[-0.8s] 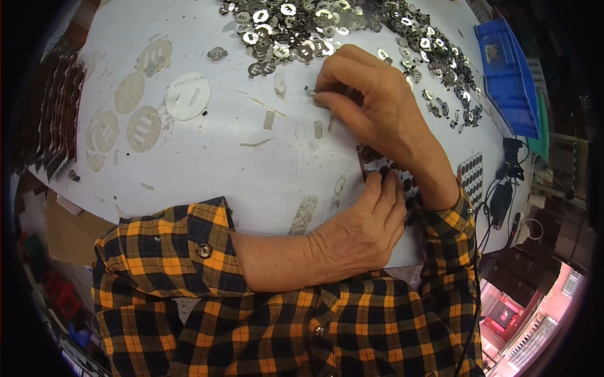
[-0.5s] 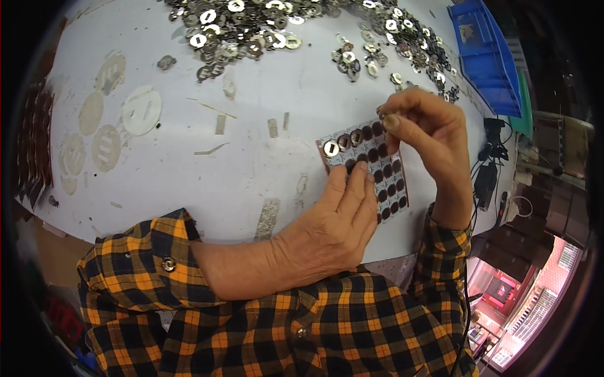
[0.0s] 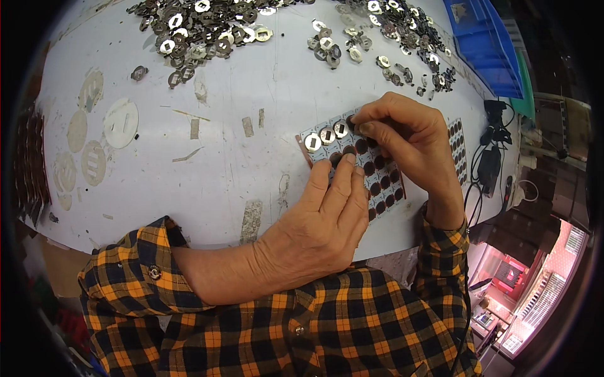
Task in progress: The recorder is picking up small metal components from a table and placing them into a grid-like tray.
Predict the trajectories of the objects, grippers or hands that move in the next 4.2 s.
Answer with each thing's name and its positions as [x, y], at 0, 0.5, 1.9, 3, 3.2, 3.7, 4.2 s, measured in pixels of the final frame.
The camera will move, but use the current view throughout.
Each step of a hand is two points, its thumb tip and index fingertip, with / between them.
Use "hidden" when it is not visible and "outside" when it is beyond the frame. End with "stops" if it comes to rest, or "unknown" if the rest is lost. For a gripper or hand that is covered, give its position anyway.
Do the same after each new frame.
small slotted metal disc: hidden hidden [373, 112] [362, 117] stops
small slotted metal disc: hidden hidden hidden hidden hidden [398, 93] [401, 111]
right hand: [361, 127]/[356, 118] [359, 126]/[354, 115] [380, 114]/[377, 107] [369, 120]/[366, 114] [370, 95]/[367, 84] [405, 88]/[395, 81] [410, 111]/[408, 95]

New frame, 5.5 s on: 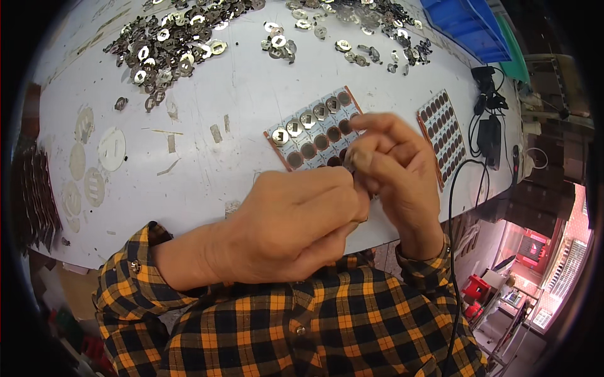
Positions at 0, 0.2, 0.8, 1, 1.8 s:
small slotted metal disc: [351, 161] [368, 100] [349, 102] stops
left hand: [337, 209]/[354, 202] [325, 196]/[345, 186] [343, 206]/[334, 203] stops
right hand: [363, 158]/[351, 137] [372, 103]/[369, 84] [354, 105]/[352, 93] [357, 104]/[353, 93] [352, 107]/[346, 98]

